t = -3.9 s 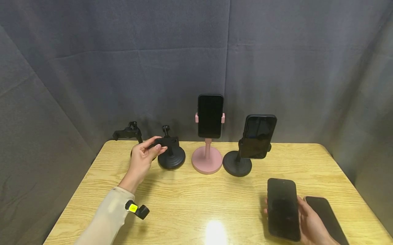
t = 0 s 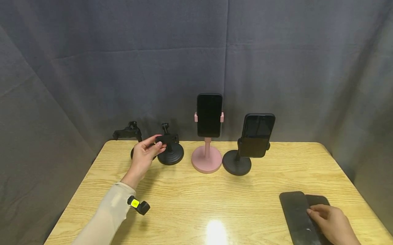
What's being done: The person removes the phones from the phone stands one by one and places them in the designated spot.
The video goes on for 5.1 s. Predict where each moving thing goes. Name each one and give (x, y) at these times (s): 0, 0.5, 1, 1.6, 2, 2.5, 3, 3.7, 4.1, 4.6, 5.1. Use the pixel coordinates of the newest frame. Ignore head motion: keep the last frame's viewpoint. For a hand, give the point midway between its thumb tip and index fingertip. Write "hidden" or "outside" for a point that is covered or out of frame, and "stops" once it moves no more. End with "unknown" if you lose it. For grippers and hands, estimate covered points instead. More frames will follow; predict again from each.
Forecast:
right hand: (301, 206) (302, 204) (302, 204) (301, 204) (301, 205) (300, 205) (299, 205) (298, 200) (295, 198) (283, 193) (263, 189)

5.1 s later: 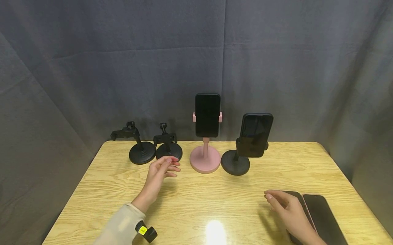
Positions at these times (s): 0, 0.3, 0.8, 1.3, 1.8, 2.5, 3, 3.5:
left hand: (177, 157) (180, 156) (186, 154) (188, 153) (191, 150) (190, 142) (192, 139) unknown
right hand: (262, 189) (252, 185) (241, 179) (233, 175) (226, 167) (222, 151) (221, 146) unknown

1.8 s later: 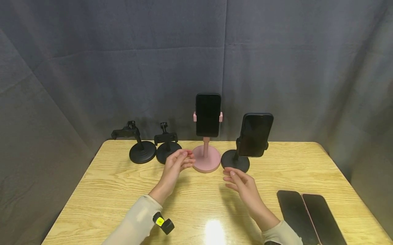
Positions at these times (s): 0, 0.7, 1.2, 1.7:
left hand: (191, 150) (190, 141) (193, 138) unknown
right hand: (226, 167) (222, 151) (221, 146) unknown

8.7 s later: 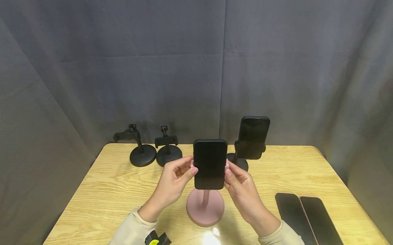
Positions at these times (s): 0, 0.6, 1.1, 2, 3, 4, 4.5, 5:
pink phone stand: (206, 197) (206, 196) (205, 196) (204, 199) (197, 202) (194, 206) stops
right hand: (221, 161) (225, 165) (215, 170) (208, 170) (211, 167) (212, 164) (212, 165) (210, 167)

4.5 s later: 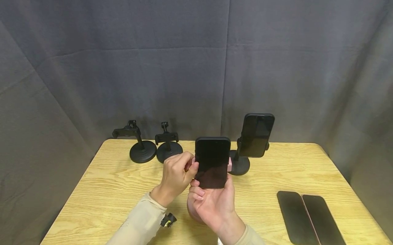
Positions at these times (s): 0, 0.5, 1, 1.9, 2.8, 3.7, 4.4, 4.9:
right hand: (214, 163) (212, 165) (212, 166) (211, 171) (209, 173) (210, 172) (205, 177) (203, 179)

